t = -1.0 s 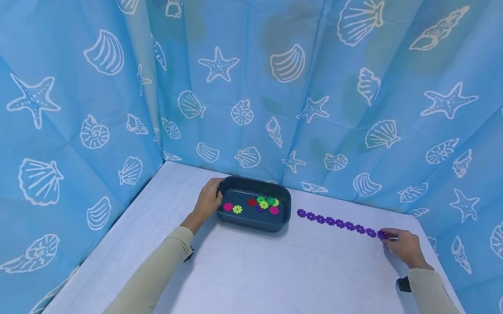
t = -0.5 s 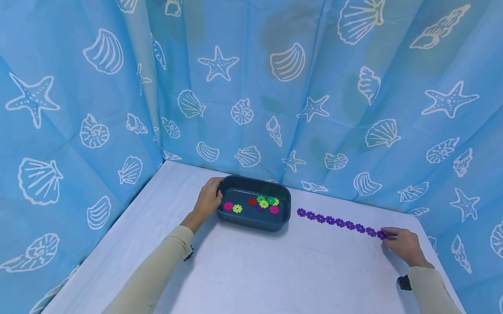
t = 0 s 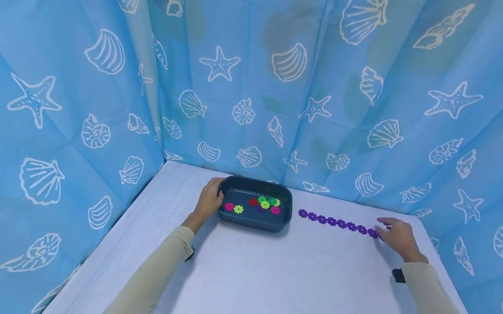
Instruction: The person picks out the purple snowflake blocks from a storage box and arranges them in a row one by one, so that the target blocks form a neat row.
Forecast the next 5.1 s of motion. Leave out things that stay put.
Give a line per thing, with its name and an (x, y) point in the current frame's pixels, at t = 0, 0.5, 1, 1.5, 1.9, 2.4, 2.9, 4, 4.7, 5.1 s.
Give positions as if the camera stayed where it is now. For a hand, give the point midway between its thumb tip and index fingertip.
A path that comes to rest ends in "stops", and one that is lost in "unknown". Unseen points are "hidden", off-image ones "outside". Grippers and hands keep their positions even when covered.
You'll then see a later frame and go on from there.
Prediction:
purple snowflake block: (261, 209) (261, 209) (261, 209) (261, 209) (258, 209) (255, 208) (252, 207) (249, 196) (258, 181) (283, 181)

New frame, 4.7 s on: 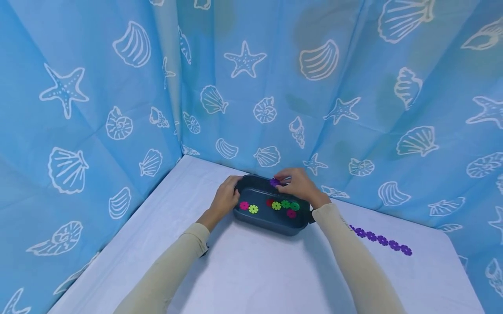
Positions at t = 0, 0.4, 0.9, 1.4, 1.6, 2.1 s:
purple snowflake block: (275, 182) (302, 184) (359, 207) (407, 233) (416, 243) (422, 254)
right hand: (278, 182) (305, 183) (358, 206) (404, 234) (414, 244) (421, 253)

